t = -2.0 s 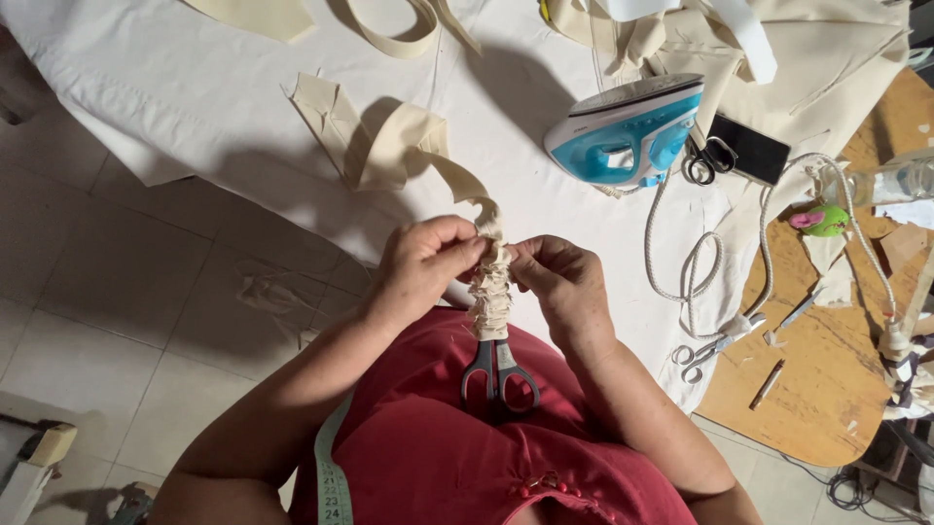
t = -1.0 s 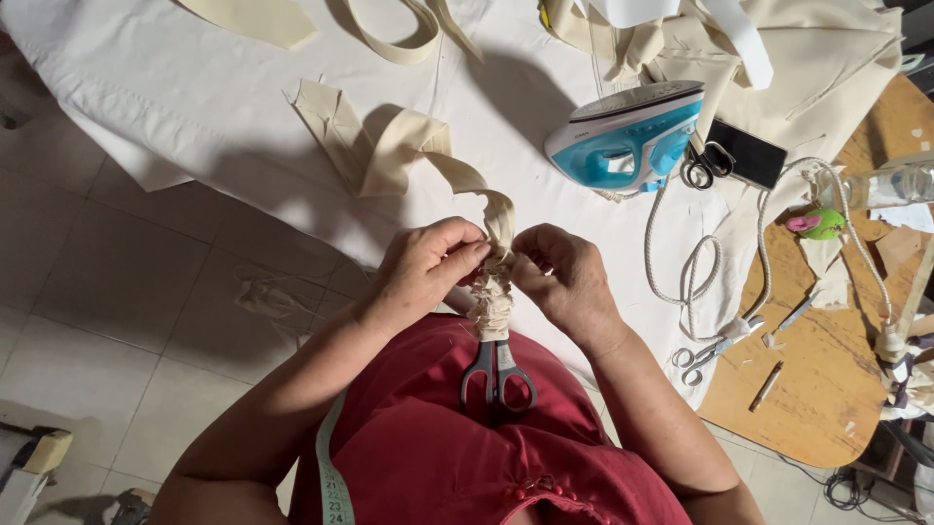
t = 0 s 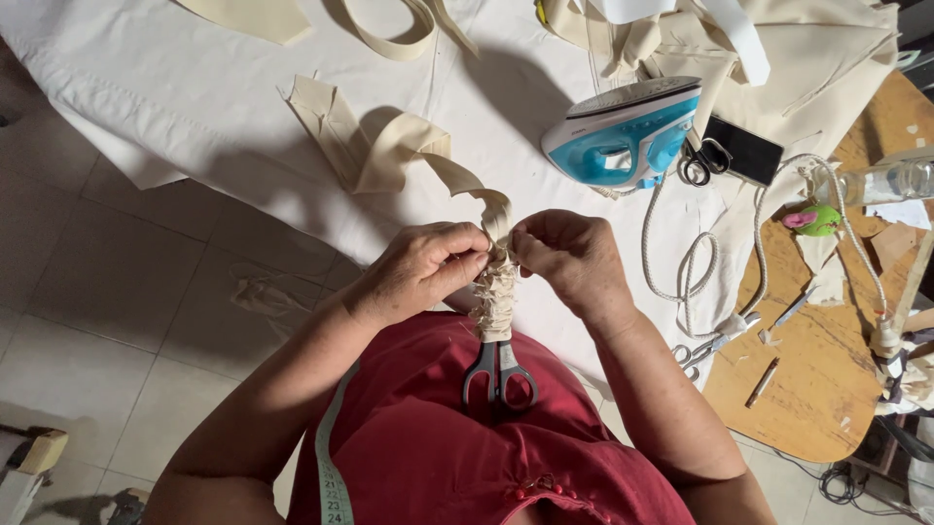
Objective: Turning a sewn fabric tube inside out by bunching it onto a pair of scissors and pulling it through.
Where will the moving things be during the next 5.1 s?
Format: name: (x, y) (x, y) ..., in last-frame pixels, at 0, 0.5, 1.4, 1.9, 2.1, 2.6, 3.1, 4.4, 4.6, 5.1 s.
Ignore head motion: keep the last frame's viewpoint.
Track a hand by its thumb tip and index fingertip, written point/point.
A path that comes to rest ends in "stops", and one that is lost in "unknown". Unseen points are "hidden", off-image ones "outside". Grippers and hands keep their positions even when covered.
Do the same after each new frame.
cream sewn fabric tube: (482, 195) (483, 198) (441, 134) (448, 121) (452, 117) (450, 127) (442, 120) (486, 126) (426, 157) (439, 166)
black and red handled scissors: (496, 357) (493, 355) (476, 289) (496, 269) (504, 263) (512, 266) (503, 254) (637, 274) stops
left hand: (484, 256)/(489, 263) (480, 256)/(467, 227) (452, 152)/(465, 165) (462, 133)/(474, 147) (462, 128)/(475, 145) (480, 142)/(476, 141) (475, 135)/(464, 144) (500, 128)/(499, 137) (385, 62)/(384, 75) (338, 24)/(337, 26)
right hand: (516, 240)/(510, 242) (489, 244)/(487, 265) (460, 309)/(467, 313) (466, 299)/(475, 302) (472, 295)/(482, 301) (500, 287)/(514, 294) (489, 269)/(503, 278) (480, 177)/(479, 221) (462, 260)/(464, 287) (550, 304)/(541, 318)

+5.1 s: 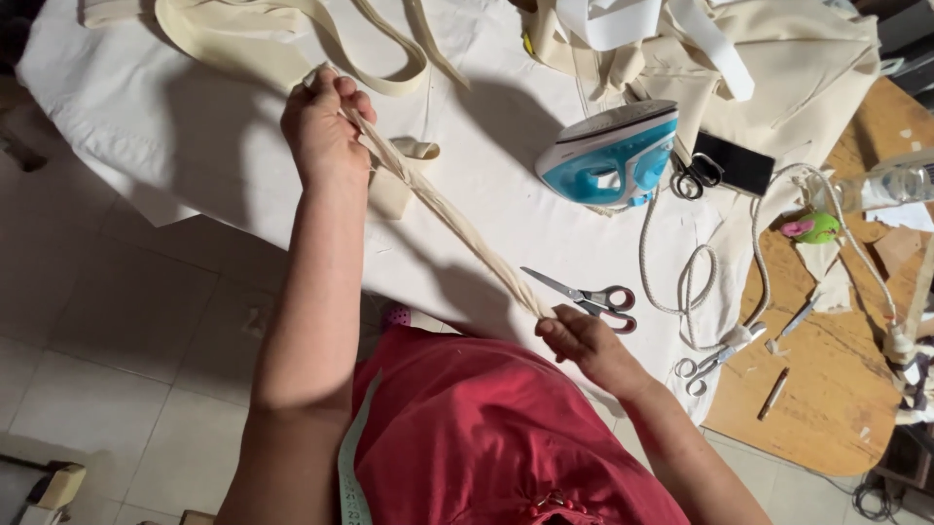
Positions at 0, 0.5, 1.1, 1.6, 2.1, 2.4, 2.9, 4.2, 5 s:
cream sewn fabric tube: (430, 197) (429, 220) (434, 192) (433, 194) (441, 189) (439, 190) (436, 186) (443, 193) (446, 201)
left hand: (331, 71)/(330, 73) (376, 107)/(381, 103) (549, 297)/(561, 251) (557, 288)/(570, 251) (559, 283)/(566, 270) (546, 263)/(551, 251) (538, 259)/(544, 253) (542, 267)/(558, 255) (540, 250)/(550, 251)
right hand: (545, 325)/(537, 338) (549, 291)/(541, 288) (554, 286)/(547, 271) (578, 283)/(590, 278) (579, 279)/(579, 278) (599, 279)/(594, 279) (574, 289)/(588, 280) (575, 296)/(574, 283) (567, 310)/(576, 295)

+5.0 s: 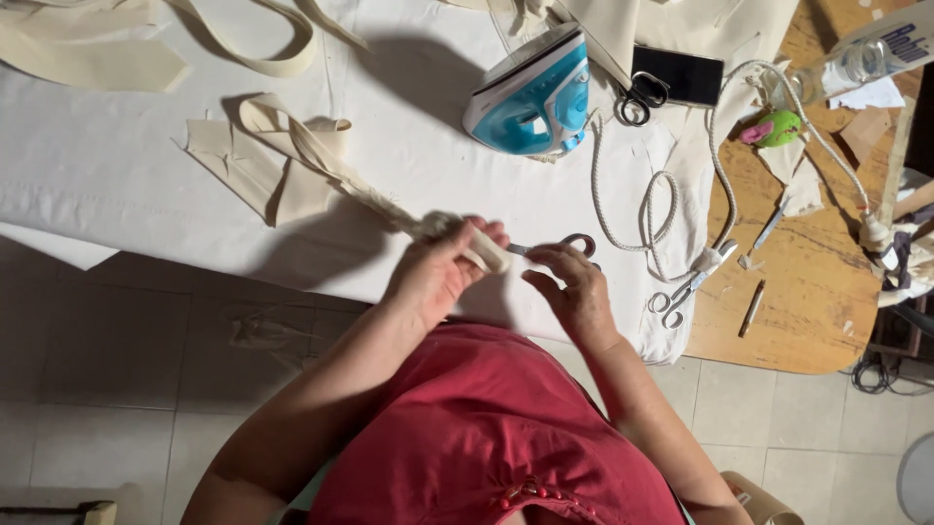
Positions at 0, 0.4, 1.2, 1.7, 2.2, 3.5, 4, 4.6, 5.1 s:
cream sewn fabric tube: (355, 187) (335, 180) (340, 182) (322, 193) (342, 243) (383, 261) (381, 254) (356, 259) (360, 256)
black and red handled scissors: (558, 251) (547, 278) (531, 311) (432, 364) (399, 438) (452, 476) (436, 479) (418, 465) (417, 469)
left hand: (470, 220)/(484, 217) (431, 176)/(447, 177) (482, 199)/(474, 189) (438, 232)/(439, 227) (453, 316)/(457, 319) (441, 349)/(433, 374) (420, 301)/(417, 328) (397, 302)/(404, 332) (405, 308)/(410, 340)
right hand: (518, 275)/(523, 258) (547, 296)/(553, 271) (530, 323)/(532, 296) (442, 366)/(447, 340) (458, 275)/(465, 300) (426, 322)/(440, 329) (424, 337)/(448, 345) (415, 324)/(428, 331) (427, 299)/(426, 299)

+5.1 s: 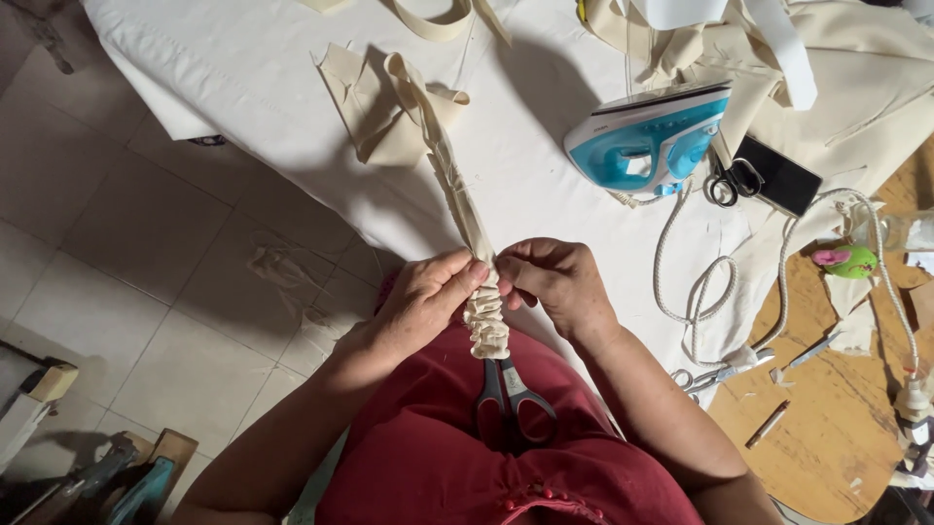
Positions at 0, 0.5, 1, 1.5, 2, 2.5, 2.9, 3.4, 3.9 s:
black and red handled scissors: (499, 378) (498, 369) (495, 371) (504, 371) (502, 373) (501, 372) (496, 377) (496, 373) (477, 376)
left hand: (486, 261)/(474, 295) (477, 245)/(468, 262) (475, 272)/(471, 285) (486, 272)/(484, 286) (472, 248)/(463, 260) (484, 253)/(472, 279) (477, 236)/(461, 266) (475, 238)/(470, 250) (454, 224)/(481, 253)
right hand: (500, 267)/(496, 268) (494, 277)/(494, 277) (497, 292)/(491, 291) (483, 217)/(471, 233) (480, 263)/(500, 311) (517, 231)/(509, 285) (468, 251)/(488, 310) (478, 264)/(488, 303) (437, 327)/(448, 346)

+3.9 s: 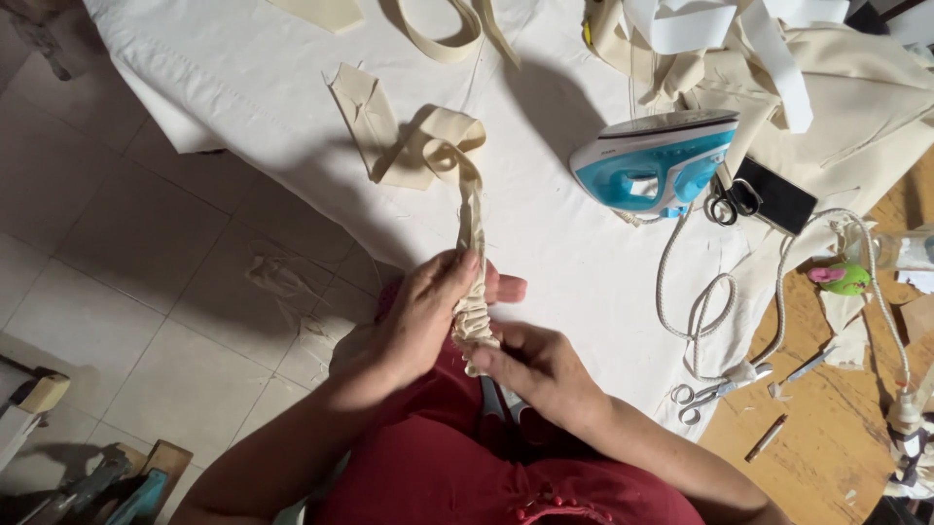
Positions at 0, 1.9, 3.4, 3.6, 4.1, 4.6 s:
cream sewn fabric tube: (471, 219) (583, 356) outside outside outside outside
black and red handled scissors: (496, 397) (675, 369) hidden hidden hidden hidden
left hand: (477, 249)/(501, 276) (556, 523)/outside outside outside outside outside
right hand: (459, 350)/(467, 367) (534, 478)/(564, 392) outside outside outside outside

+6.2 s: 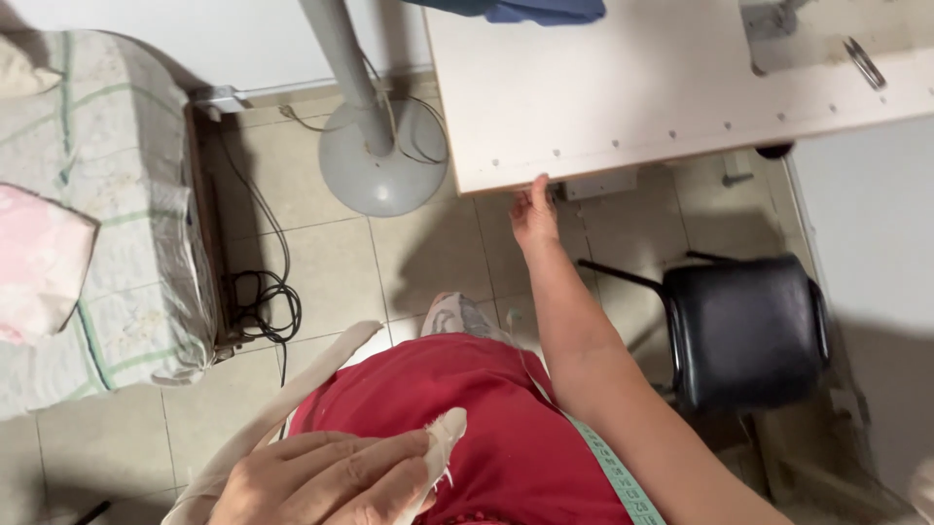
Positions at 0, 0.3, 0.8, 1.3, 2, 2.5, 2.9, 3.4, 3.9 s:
cream sewn fabric tube: (435, 459) (448, 468) (434, 455) (431, 491) (455, 485) outside outside (290, 442) (313, 387)
small white plastic drawer: hidden (507, 191) (510, 184) (513, 189) (519, 178) (525, 208) (534, 235) stops
long black screwdriver: hidden hidden hidden hidden hidden (536, 267) (536, 267) (523, 261) (544, 315)
left hand: (433, 447)/(428, 444) (440, 461)/(448, 446) (423, 472)/(429, 458) (406, 494)/(424, 501) (420, 500)/(450, 488) outside (470, 516)/(473, 514) (381, 411)/(382, 395) (403, 358)/(403, 342)
right hand: (543, 175)/(532, 190) (543, 173)/(526, 177) (540, 175)/(522, 172) (538, 170)/(522, 174) (531, 177)/(528, 171) (543, 245)/(542, 252) (567, 272)/(586, 273) (530, 250)/(545, 249) (531, 305)/(533, 314)

